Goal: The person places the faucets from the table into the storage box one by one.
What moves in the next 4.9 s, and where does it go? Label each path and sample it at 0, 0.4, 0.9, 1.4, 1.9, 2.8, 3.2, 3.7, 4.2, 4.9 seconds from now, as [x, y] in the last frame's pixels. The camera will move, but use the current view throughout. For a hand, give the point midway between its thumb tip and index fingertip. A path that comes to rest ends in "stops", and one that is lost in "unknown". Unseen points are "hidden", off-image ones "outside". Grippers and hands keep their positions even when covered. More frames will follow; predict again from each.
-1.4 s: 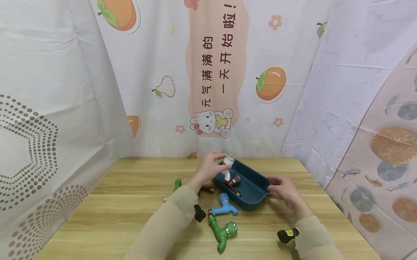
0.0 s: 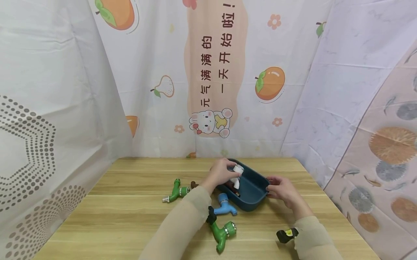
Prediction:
white faucet: [237, 175] [239, 179] [250, 190] stops
left hand: [238, 171] [240, 173] [241, 172] [240, 172] [239, 173] [234, 178] [229, 180] [223, 182] [220, 186] [219, 198]

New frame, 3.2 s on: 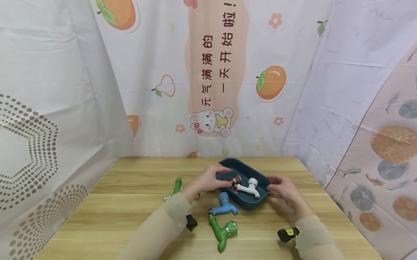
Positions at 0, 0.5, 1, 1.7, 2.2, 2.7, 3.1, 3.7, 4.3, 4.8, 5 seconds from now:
green faucet: [222, 233] [222, 233] [222, 233] [222, 233] [222, 233] [222, 233] [222, 233] [222, 232] [219, 230] [214, 227] [214, 228]
left hand: [230, 179] [224, 181] [221, 185] [220, 197] [218, 204] [216, 209] [215, 216] [212, 222] [207, 223] [200, 221] [201, 222]

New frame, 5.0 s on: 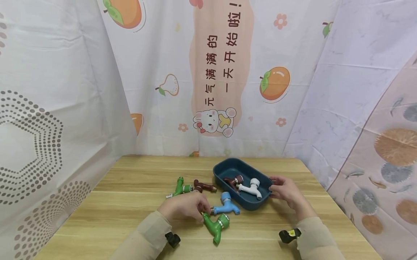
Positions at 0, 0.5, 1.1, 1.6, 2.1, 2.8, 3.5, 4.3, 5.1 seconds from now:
green faucet: [216, 227] [216, 226] [216, 224] [216, 220] [215, 209] [212, 193] [212, 187] [221, 179] [230, 175]
left hand: [204, 221] [205, 223] [203, 221] [203, 218] [201, 209] [199, 195] [200, 189] [210, 181] [219, 175]

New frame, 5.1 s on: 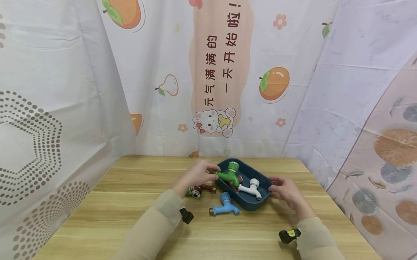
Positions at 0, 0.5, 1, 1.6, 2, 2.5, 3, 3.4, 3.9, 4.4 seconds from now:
green faucet: [230, 176] [236, 174] [242, 178] [248, 182] [251, 187] [250, 194] stops
left hand: [218, 176] [224, 175] [230, 176] [237, 179] [241, 182] [242, 185] [243, 185] [244, 184] [244, 181] [243, 178]

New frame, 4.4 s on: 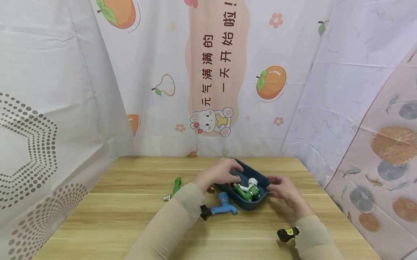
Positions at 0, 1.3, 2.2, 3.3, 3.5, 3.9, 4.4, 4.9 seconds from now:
left hand: [241, 177] [219, 167] [201, 164] [191, 169] [190, 171] [188, 176] [187, 181] [186, 186]

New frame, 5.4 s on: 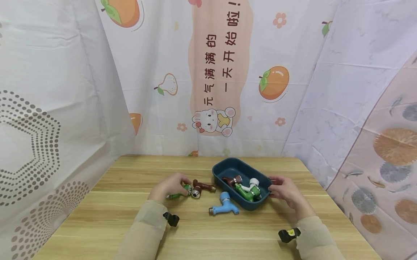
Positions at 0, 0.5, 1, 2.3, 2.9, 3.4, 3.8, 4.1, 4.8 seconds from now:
green faucet with metal nozzle: [180, 191] [180, 191] [180, 191] [181, 185] [182, 180] [183, 176] [184, 173] [184, 170] [184, 168]
left hand: [187, 191] [187, 193] [187, 193] [185, 188] [185, 183] [187, 179] [188, 176] [189, 173] [189, 169]

